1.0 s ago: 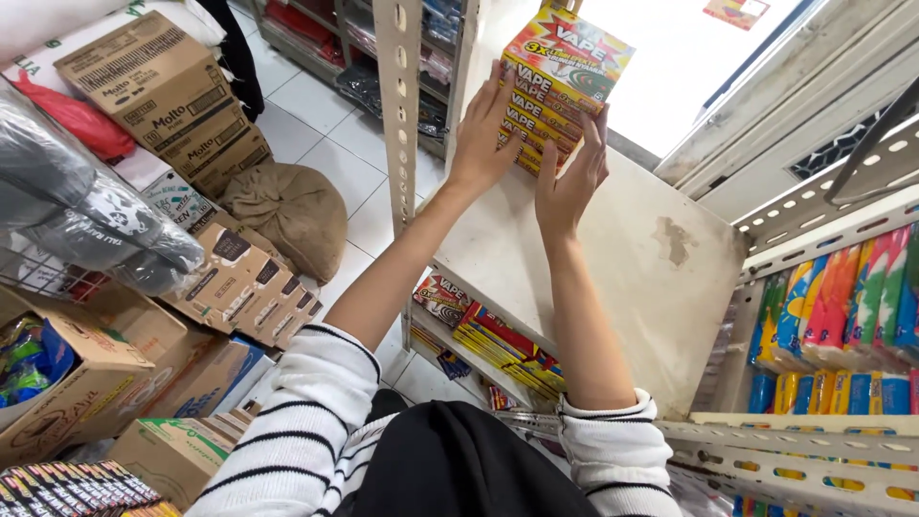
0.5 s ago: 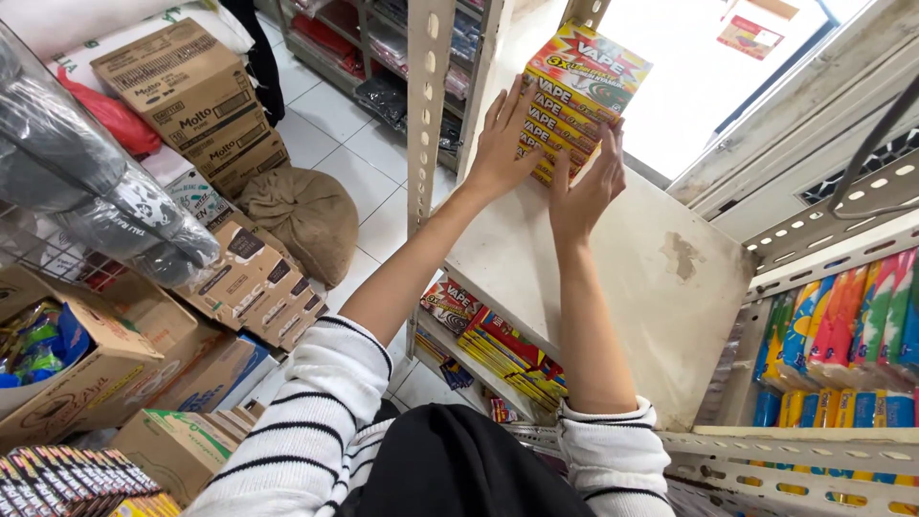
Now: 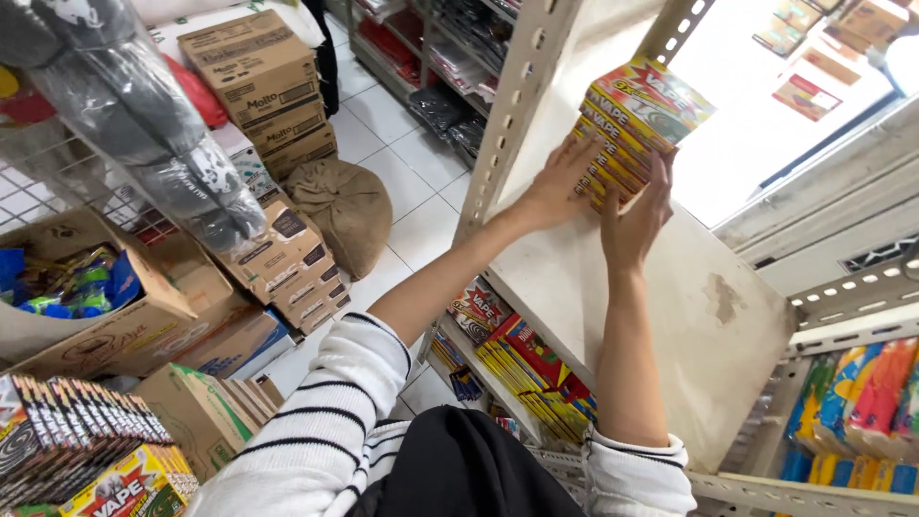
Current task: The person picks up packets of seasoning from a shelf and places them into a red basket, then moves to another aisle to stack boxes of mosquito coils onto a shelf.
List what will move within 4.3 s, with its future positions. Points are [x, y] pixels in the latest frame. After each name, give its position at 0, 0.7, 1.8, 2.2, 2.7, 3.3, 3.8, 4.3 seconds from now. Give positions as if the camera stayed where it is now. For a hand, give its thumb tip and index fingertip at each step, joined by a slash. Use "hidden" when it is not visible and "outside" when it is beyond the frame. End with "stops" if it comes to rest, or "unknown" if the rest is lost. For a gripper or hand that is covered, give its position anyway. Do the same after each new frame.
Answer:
yellow VAPE mosquito coil box: [126, 490] [126, 490] [173, 502] [266, 438] [354, 383] [629, 239] [667, 95] [668, 88]
left hand: [591, 201]/[597, 133] [173, 489]/[165, 465] outside [225, 479]/[216, 441] [300, 417]/[304, 370] [542, 256]/[550, 209] [598, 121]/[586, 63] [616, 132]/[608, 66]
right hand: [615, 184]/[660, 153] [329, 282]/[342, 271] [186, 492]/[189, 496] [199, 490]/[205, 433] [410, 380]/[432, 341] [585, 302]/[643, 278] [663, 147]/[721, 123] [640, 162]/[678, 122]

